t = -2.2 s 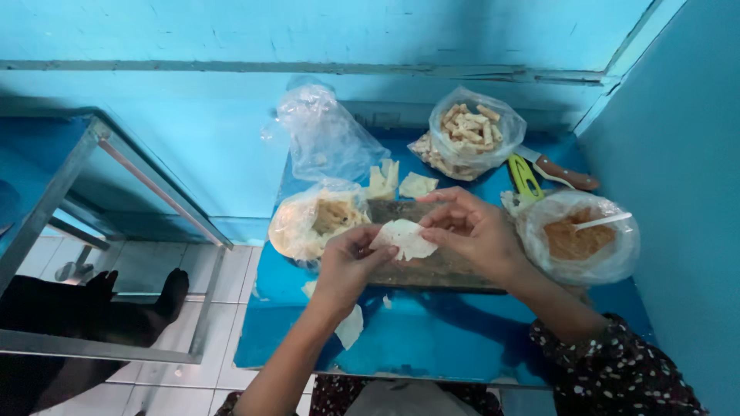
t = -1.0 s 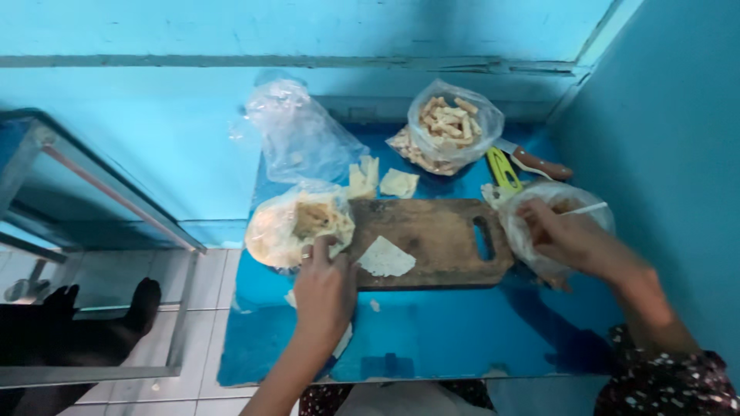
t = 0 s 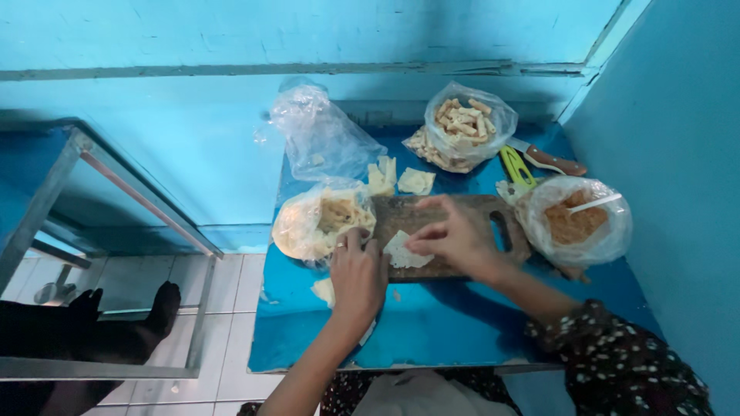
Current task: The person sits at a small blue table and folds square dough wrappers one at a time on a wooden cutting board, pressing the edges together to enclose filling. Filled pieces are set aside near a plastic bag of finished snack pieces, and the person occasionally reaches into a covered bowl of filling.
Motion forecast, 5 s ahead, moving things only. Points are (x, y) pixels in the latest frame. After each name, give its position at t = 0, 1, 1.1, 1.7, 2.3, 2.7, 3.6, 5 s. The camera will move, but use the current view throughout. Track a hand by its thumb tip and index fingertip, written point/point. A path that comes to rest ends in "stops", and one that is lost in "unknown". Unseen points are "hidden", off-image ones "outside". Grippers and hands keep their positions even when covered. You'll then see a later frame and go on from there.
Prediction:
left hand: (387, 258)/(377, 251) (383, 251)/(382, 246) (386, 249)/(385, 244) (400, 249)/(400, 242) (396, 272)/(396, 263) (399, 253)/(398, 247) (401, 252)/(396, 243) (398, 259)/(397, 251)
right hand: (416, 245)/(421, 210) (434, 244)/(428, 210) (430, 247)/(422, 215) (432, 247)/(430, 215) (417, 260)/(414, 237) (416, 259)/(416, 241) (410, 255)/(407, 242) (414, 264)/(410, 246)

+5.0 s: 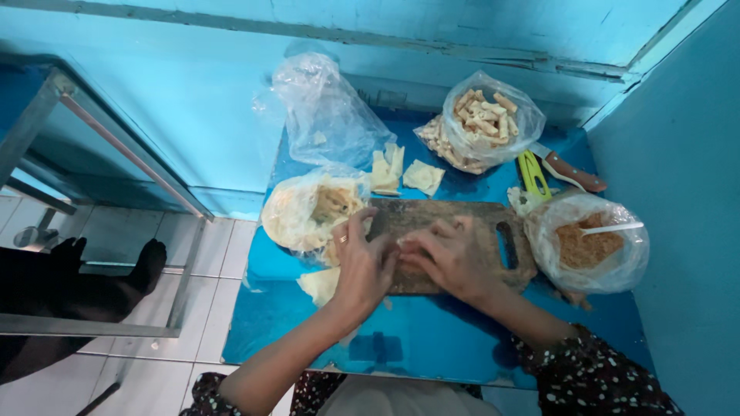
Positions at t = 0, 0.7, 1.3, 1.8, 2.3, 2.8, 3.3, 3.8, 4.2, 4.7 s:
stack of yellowish dough wrappers: (319, 285) (319, 285) (319, 285) (319, 285) (319, 285) (360, 268) (390, 273) (463, 246) (513, 223) (439, 239)
left hand: (392, 252)/(392, 244) (381, 221)/(376, 195) (313, 284)/(305, 268) (349, 290)/(347, 275) (319, 283)/(299, 264) (345, 262)/(340, 252) (349, 253)/(343, 228) (381, 304)/(365, 299) (378, 305)/(373, 295) (416, 255)/(415, 232)
right hand: (408, 260)/(407, 241) (397, 227)/(394, 213) (394, 243)/(382, 219) (461, 184)/(463, 150) (412, 167)/(414, 151) (376, 269)/(362, 228) (402, 256)/(402, 245) (461, 243)/(467, 238) (503, 219)/(516, 216) (430, 226)/(422, 218)

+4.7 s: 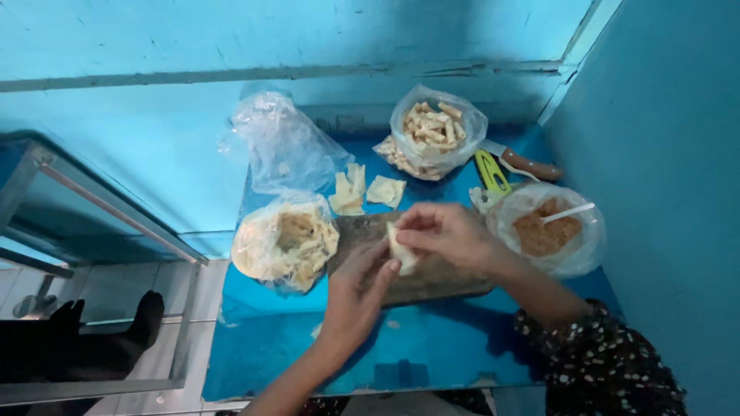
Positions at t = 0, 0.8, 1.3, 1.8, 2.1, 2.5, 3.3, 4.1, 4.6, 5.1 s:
stack of yellowish dough wrappers: (400, 247) (391, 236) (365, 251) (297, 313) (314, 314) (317, 306) (354, 286) (282, 313) stops
thin pale dough wrapper: hidden hidden (414, 222) (370, 262) (369, 264) (383, 256) (370, 246) stops
thin pale dough wrapper: hidden hidden hidden hidden hidden hidden (388, 243) (394, 272) (384, 268) (377, 270)
left hand: (393, 267)/(390, 244) (355, 239)/(392, 248) (366, 253)/(377, 248) (303, 313)/(307, 301) (317, 314)/(320, 309) (315, 308)/(326, 303) (350, 295)/(359, 284) (369, 288)/(368, 286) (376, 284)/(370, 252) (363, 297)/(369, 279)
right hand: (405, 237)/(397, 230) (404, 232)/(398, 229) (424, 211)/(414, 198) (399, 258)/(394, 220) (392, 256)/(384, 244) (403, 247)/(403, 229) (395, 239)/(391, 219) (401, 270)/(405, 256) (401, 271)/(409, 256) (390, 280)/(397, 268)

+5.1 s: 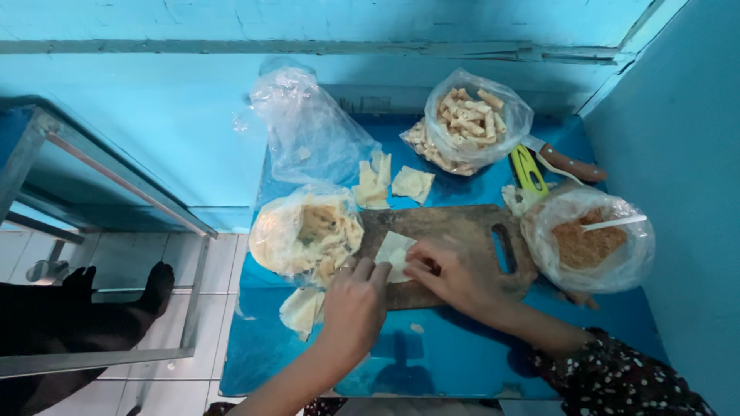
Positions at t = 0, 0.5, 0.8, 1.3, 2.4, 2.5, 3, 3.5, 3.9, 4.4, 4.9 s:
left hand: (378, 289)/(385, 271) (397, 287)/(392, 272) (398, 284)/(397, 265) (395, 287)/(394, 259) (390, 282)/(396, 256) (391, 278)/(394, 253) (381, 267)/(381, 255) (372, 271)/(368, 263) stops
right hand: (407, 273)/(414, 261) (429, 250)/(427, 245) (397, 224)/(370, 215) (368, 195)/(344, 202) (429, 235)/(410, 218) (441, 216)/(417, 207) (594, 249)/(598, 223) (557, 252)/(549, 220) (526, 231)/(539, 200) (386, 271)/(385, 254) (399, 277)/(389, 260)

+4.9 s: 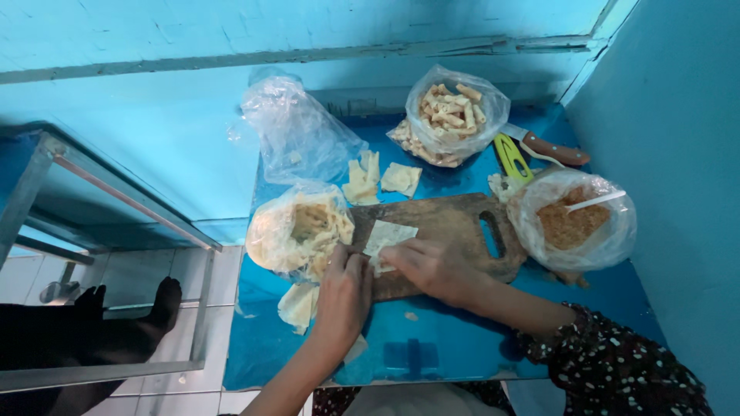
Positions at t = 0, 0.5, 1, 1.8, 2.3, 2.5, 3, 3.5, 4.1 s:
thin pale dough wrapper: (382, 263) (395, 258) (396, 256) (393, 259) (389, 252) (391, 253) (387, 248) stops
left hand: (369, 268)/(366, 262) (372, 267)/(368, 263) (370, 265)/(374, 250) (383, 278)/(385, 259) (387, 265)/(384, 259) (386, 259)/(382, 253) (384, 257)/(381, 249) stops
right hand: (396, 272)/(385, 255) (411, 259)/(406, 232) (414, 261)/(409, 232) (405, 258)/(405, 233) (400, 255)/(403, 234) (399, 254)/(401, 230) (403, 250)/(404, 231) (393, 245)/(399, 231) (399, 245)/(401, 232)

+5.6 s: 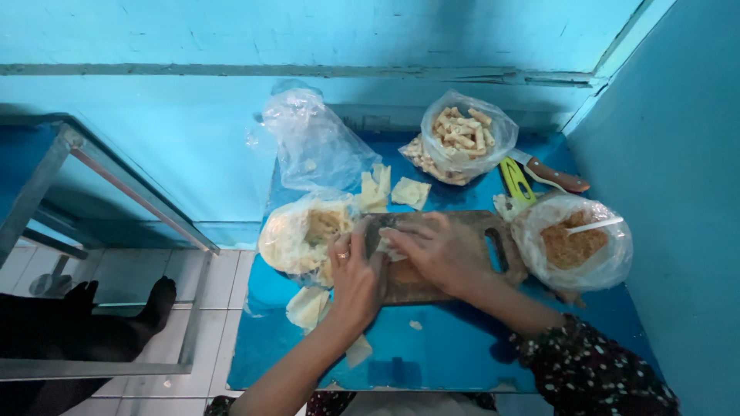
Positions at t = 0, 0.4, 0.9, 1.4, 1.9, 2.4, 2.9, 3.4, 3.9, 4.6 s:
thin pale dough wrapper: (385, 242) (417, 201) hidden hidden hidden hidden hidden hidden hidden hidden
left hand: (383, 261)/(380, 250) (395, 264)/(394, 252) (399, 266)/(399, 254) (399, 285)/(399, 277) (381, 254)/(369, 244) (374, 249)/(366, 242) (375, 253)/(372, 239) (386, 253)/(384, 249) (380, 259)/(388, 239) (380, 267)/(383, 249)
right hand: (403, 255)/(387, 232) (427, 194)/(421, 177) (445, 117)/(454, 79) (554, 255)/(551, 235) (544, 255)/(549, 228) (401, 250)/(405, 223) (416, 262)/(399, 235) (417, 248)/(421, 219) (414, 242)/(418, 216) (406, 260)/(401, 236)

